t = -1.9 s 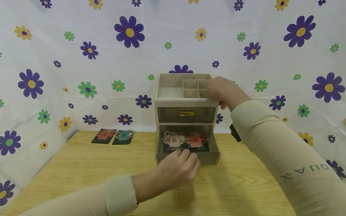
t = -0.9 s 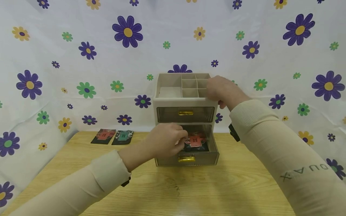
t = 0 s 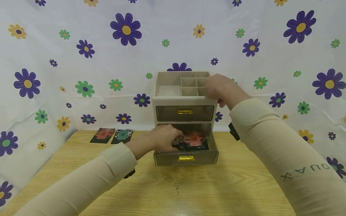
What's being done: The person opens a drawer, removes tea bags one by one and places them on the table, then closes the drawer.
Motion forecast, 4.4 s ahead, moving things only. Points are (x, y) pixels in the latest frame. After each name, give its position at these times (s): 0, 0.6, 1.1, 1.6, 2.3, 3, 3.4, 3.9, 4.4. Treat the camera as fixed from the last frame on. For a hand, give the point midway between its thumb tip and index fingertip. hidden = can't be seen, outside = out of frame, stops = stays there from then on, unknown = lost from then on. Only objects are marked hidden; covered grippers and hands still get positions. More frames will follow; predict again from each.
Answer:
beige and black tea bag: (175, 141) (173, 138) (165, 125) (133, 131) (118, 158) (140, 147) (144, 139) (142, 136) (143, 135)
left hand: (175, 143) (173, 135) (162, 126) (125, 129) (116, 153) (141, 155) (145, 146) (143, 141) (147, 124)

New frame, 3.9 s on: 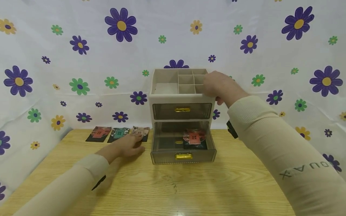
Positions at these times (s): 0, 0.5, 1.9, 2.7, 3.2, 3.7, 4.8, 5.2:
red and black tea bag: (195, 139) (195, 139) (197, 140) (184, 122) (131, 125) (94, 141) (88, 153) (88, 152)
left hand: (141, 139) (144, 123) (185, 144) (176, 120) (127, 122) (92, 137) (91, 156) (95, 149)

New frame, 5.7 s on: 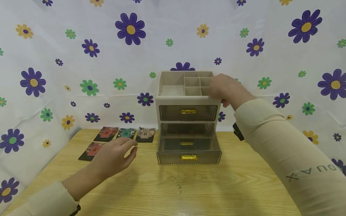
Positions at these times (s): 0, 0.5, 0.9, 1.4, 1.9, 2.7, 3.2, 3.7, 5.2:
translucent drawer with gold handle: (189, 148) (189, 148) (189, 147) (189, 139) (188, 133) (187, 129) stops
translucent drawer with gold handle: (187, 143) (187, 143) (187, 143) (187, 143) (187, 143) (187, 143) (187, 144) (187, 145) (188, 161)
left hand: (134, 146) (172, 157) (183, 152) (183, 144) (182, 136) (182, 133) (181, 141) (182, 144) (184, 165)

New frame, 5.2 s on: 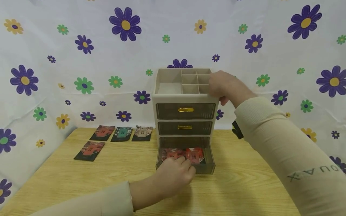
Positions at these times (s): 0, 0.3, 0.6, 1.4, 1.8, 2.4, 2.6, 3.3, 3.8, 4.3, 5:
red and black tea bag: (172, 155) (172, 155) (176, 156) (176, 156) (171, 146) (144, 138) (131, 136) (114, 148) (116, 152) (115, 151) (113, 151)
left hand: (181, 165) (173, 149) (169, 155) (167, 156) (164, 143) (137, 138) (126, 139) (112, 147) (115, 156) (129, 147) (188, 158)

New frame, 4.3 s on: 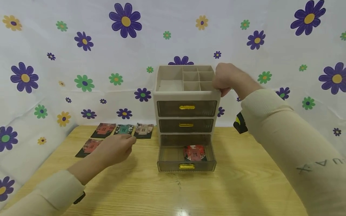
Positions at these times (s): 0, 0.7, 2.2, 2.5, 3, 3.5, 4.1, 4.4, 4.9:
bright red and black tea bag: (195, 153) (199, 153) (140, 143) (143, 152) (142, 150) (139, 149) stops
left hand: (130, 144) (189, 156) (136, 139) (139, 149) (137, 150) (160, 153) (181, 164) (182, 157) unknown

